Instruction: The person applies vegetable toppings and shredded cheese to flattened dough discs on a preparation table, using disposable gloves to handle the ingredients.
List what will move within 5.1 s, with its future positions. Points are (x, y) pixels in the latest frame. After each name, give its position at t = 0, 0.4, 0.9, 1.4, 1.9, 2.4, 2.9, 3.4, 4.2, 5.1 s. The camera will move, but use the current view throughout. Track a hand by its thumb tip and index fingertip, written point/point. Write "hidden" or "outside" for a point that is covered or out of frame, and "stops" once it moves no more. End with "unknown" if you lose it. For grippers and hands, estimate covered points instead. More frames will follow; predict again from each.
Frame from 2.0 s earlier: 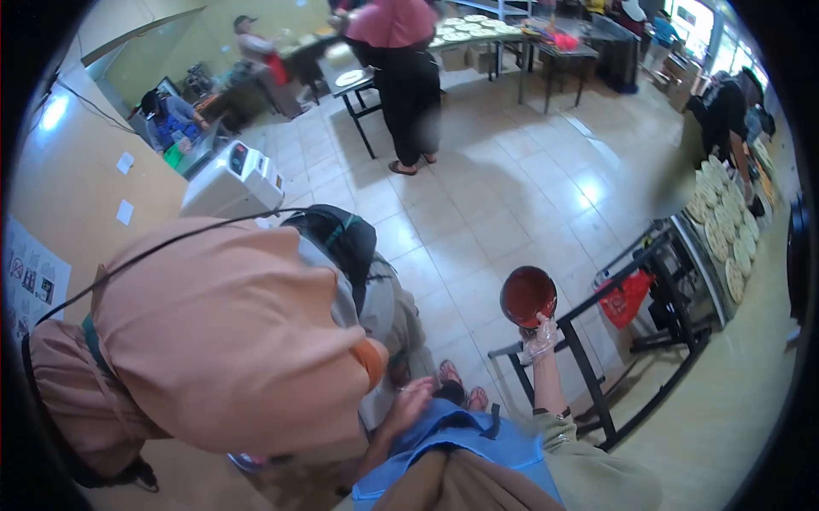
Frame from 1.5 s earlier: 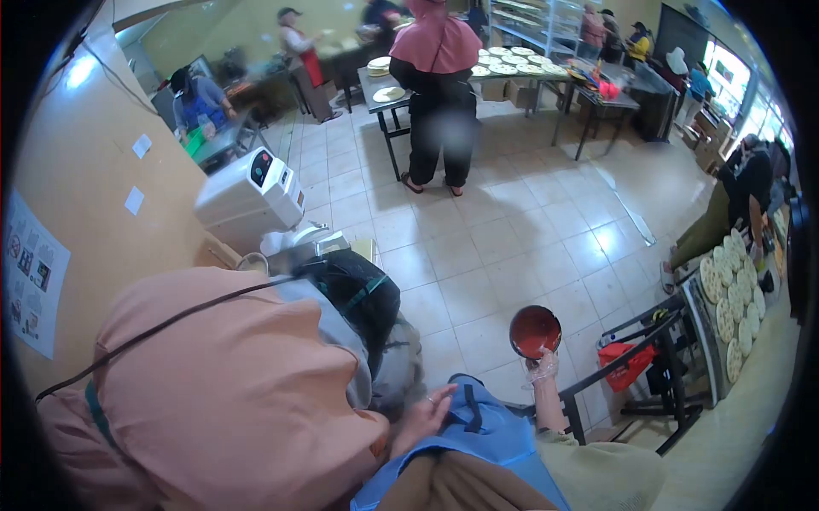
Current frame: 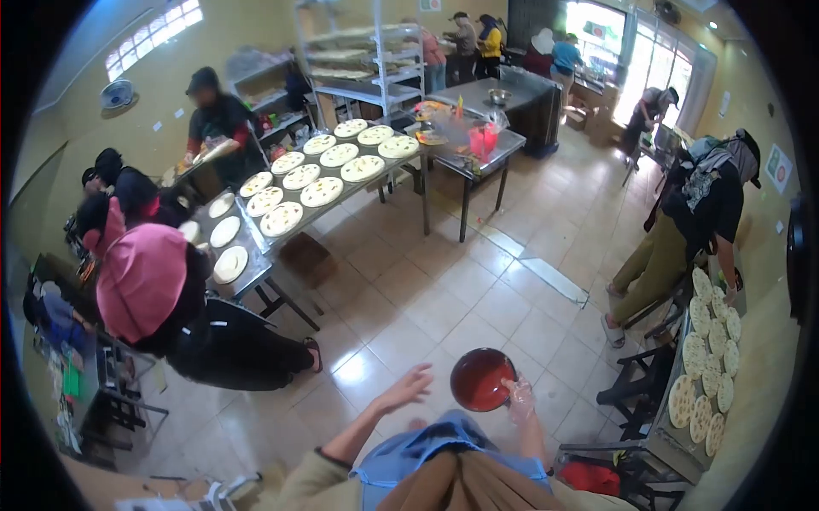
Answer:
red bowl with black rim: (482, 379) (467, 275) (403, 189) (402, 135) (403, 114) (406, 114) (413, 130) stops
clear bag of green vegetable pieces: hidden hidden hidden (409, 101) (413, 129) (409, 93) (413, 112) (414, 124) stops
left hand: (431, 378)/(429, 367) (449, 278)/(444, 270) (392, 202)/(391, 198) (390, 143)/(390, 144) (397, 121)/(392, 126) (400, 120)/(396, 124) (409, 137)/(406, 140) (412, 137)/(410, 141) (413, 120)/(413, 124) (428, 143)/(432, 148)
right hand: (503, 381)/(504, 371) (483, 277)/(482, 271) (431, 154)/(427, 156) (424, 115)/(423, 111) (415, 131)/(413, 132) (410, 91)/(408, 93) (415, 110)/(414, 111) (417, 124)/(416, 126) (474, 105)/(474, 108) (457, 146)/(456, 148)

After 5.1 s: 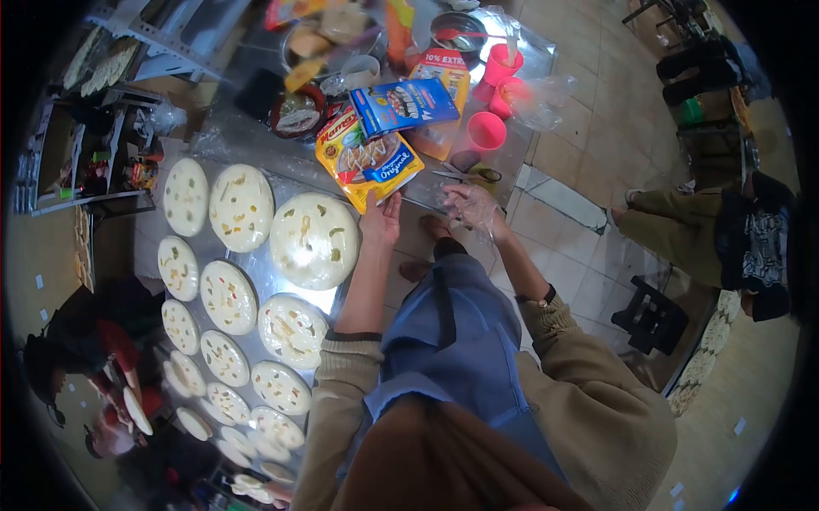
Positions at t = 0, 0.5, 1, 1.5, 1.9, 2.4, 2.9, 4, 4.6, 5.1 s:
yellow mayonnaise pouch with blue label: (366, 157) (364, 155) (362, 151) (362, 150) (370, 149) (380, 143) (373, 142) stops
bowl of shredded cheese: hidden hidden (402, 162) (428, 188) (480, 210) (496, 198) (449, 199) (398, 190) (409, 200) (412, 203)
crumpled clear plastic cover: hidden hidden hidden (467, 200) (467, 200) (467, 200) (467, 200) (383, 174) (402, 189) (380, 148)
left hand: (367, 189)/(379, 188) (368, 187)/(371, 182) (365, 182)/(364, 177) (371, 181)/(372, 177) (394, 173)/(396, 169) (420, 161)/(426, 166) (395, 213)/(409, 193) (361, 211)/(363, 199) (373, 218)/(376, 207) (374, 218)/(378, 206)
right hand: (451, 197)/(445, 187) (404, 165)/(406, 144) (410, 161)/(412, 151) (459, 195)/(451, 170) (516, 215)/(512, 194) (531, 208)/(522, 202) (491, 198)/(475, 182) (415, 170)/(411, 168) (431, 172)/(409, 174) (402, 135)/(393, 132)

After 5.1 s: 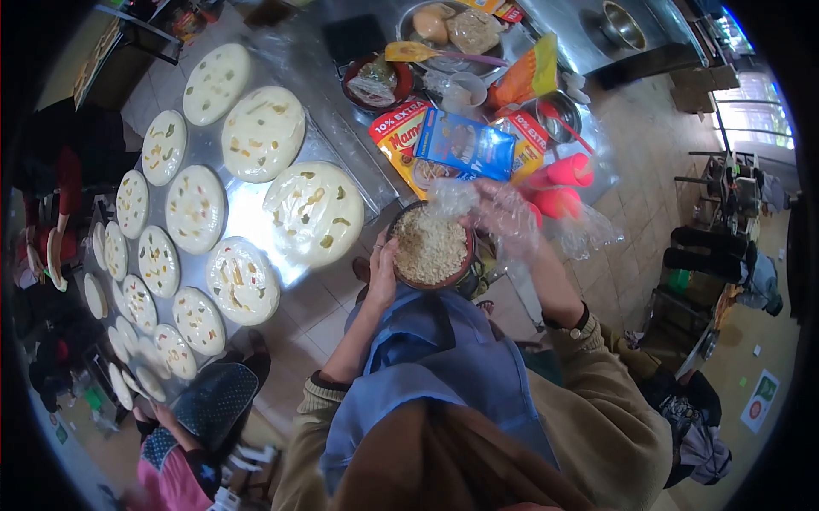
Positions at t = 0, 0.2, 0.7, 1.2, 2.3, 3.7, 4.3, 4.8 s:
bowl of shredded cheese: (430, 245) (428, 247) (410, 257) (404, 262) (309, 374) (172, 413) (150, 447) (178, 420)
crumpled clear plastic cover: (452, 198) (437, 124) (448, 48) (445, 68) hidden hidden hidden hidden
left hand: (391, 240)/(396, 226) (387, 243)/(393, 228) (366, 258)/(374, 240) (359, 272)/(366, 250) (280, 385)/(287, 367) (175, 428)/(174, 413) (149, 456)/(150, 432) (172, 429)/(177, 414)
right hand: (475, 199)/(466, 184) (459, 128)/(454, 111) (459, 49)/(456, 37) (461, 57)/(461, 51) (310, 398)/(294, 392) (158, 433)/(159, 430) (153, 481)/(155, 481) (141, 408)/(145, 404)

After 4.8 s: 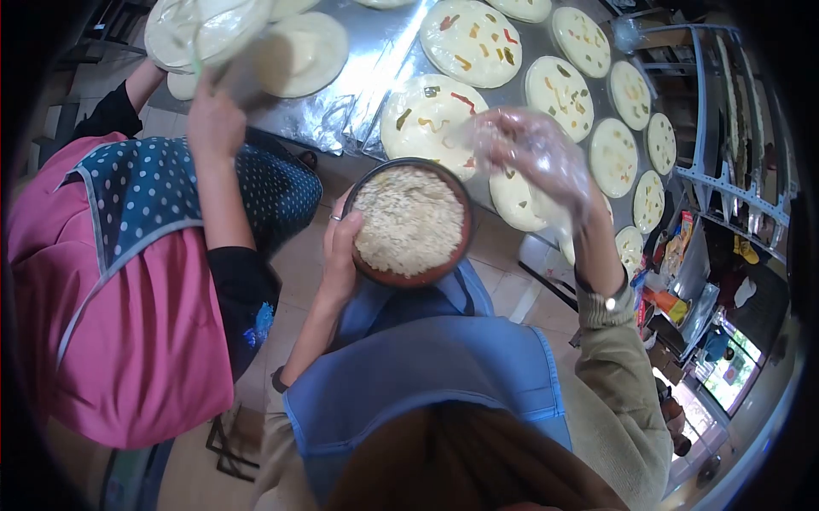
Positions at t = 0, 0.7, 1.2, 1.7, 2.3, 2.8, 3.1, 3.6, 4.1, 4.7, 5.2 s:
bowl of shredded cheese: (408, 224) (359, 220) (365, 219) (375, 214) (380, 215) (384, 216) (382, 217) (381, 219) (371, 219) (395, 205) (405, 202)
left hand: (349, 214)/(371, 197) (315, 216)/(331, 206) (326, 212)/(339, 204) (340, 208)/(350, 197) (349, 207)/(358, 195) (353, 208)/(361, 193) (352, 210)/(359, 197) (347, 213)/(354, 201) (335, 216)/(343, 202) (352, 200)/(360, 179) (363, 192)/(371, 173)
right hand: (484, 144)/(466, 141) (454, 86)/(456, 87) (450, 93)/(438, 85) (413, 117)/(406, 109) (418, 160)/(406, 151) (443, 113)/(442, 109) (418, 65)/(416, 60) (400, 70)/(404, 65) (458, 127)/(444, 113) (393, 233)/(377, 204) (411, 217)/(402, 203)

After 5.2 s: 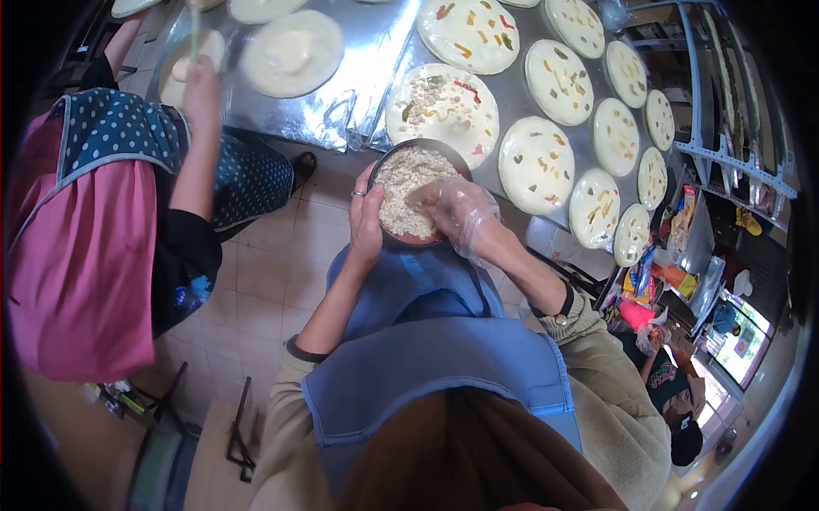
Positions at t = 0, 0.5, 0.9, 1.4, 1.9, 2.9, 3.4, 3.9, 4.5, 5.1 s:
bowl of shredded cheese: (420, 193) (409, 202) (384, 215) (380, 216) (386, 218) (402, 218) (409, 223) stops
left hand: (376, 186)/(382, 166) (364, 198)/(373, 181) (342, 214)/(354, 204) (342, 216)/(352, 205) (349, 216)/(358, 204) (366, 212)/(373, 202) (377, 218)/(383, 202) (374, 215)/(381, 200) (376, 217)/(383, 206) (371, 217)/(377, 207)
right hand: (428, 208)/(418, 193) (479, 110)/(474, 102) (484, 101)/(483, 96) (462, 127)/(459, 125) (456, 111)/(451, 101) (449, 183)/(440, 173) (417, 237)/(404, 219) (411, 225)/(408, 222) (492, 110)/(491, 104) (464, 84)/(463, 77)

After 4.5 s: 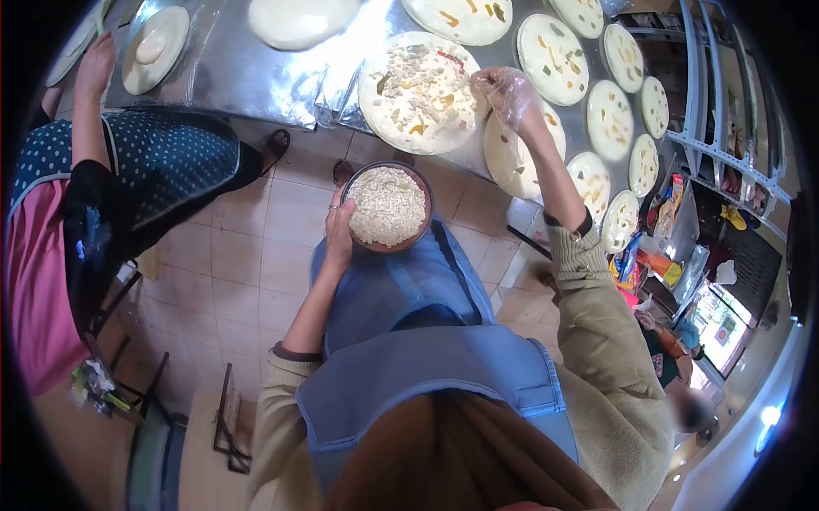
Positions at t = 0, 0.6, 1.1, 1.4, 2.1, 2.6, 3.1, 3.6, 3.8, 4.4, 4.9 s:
bowl of shredded cheese: (386, 207) (382, 204) (376, 203) (375, 201) (379, 203) (383, 202) (398, 197) (410, 204) (414, 198) (391, 192) (373, 198)
left hand: (347, 202)/(355, 189) (342, 201)/(349, 189) (336, 201)/(344, 188) (337, 198)/(343, 182) (342, 197)/(348, 182) (346, 196)/(353, 183) (368, 189)/(375, 174) (377, 199)/(382, 183) (377, 194)/(380, 179) (355, 183)/(358, 169) (343, 181)/(348, 169)
right hand: (480, 85)/(478, 78) (449, 55)/(449, 47) (441, 39)/(440, 31) (477, 70)/(476, 62) (478, 90)/(475, 82) (455, 142)/(445, 129) (409, 201)/(408, 188) (416, 205)/(411, 201) (439, 164)/(432, 161) (403, 132)/(394, 121) (403, 108)/(399, 97)

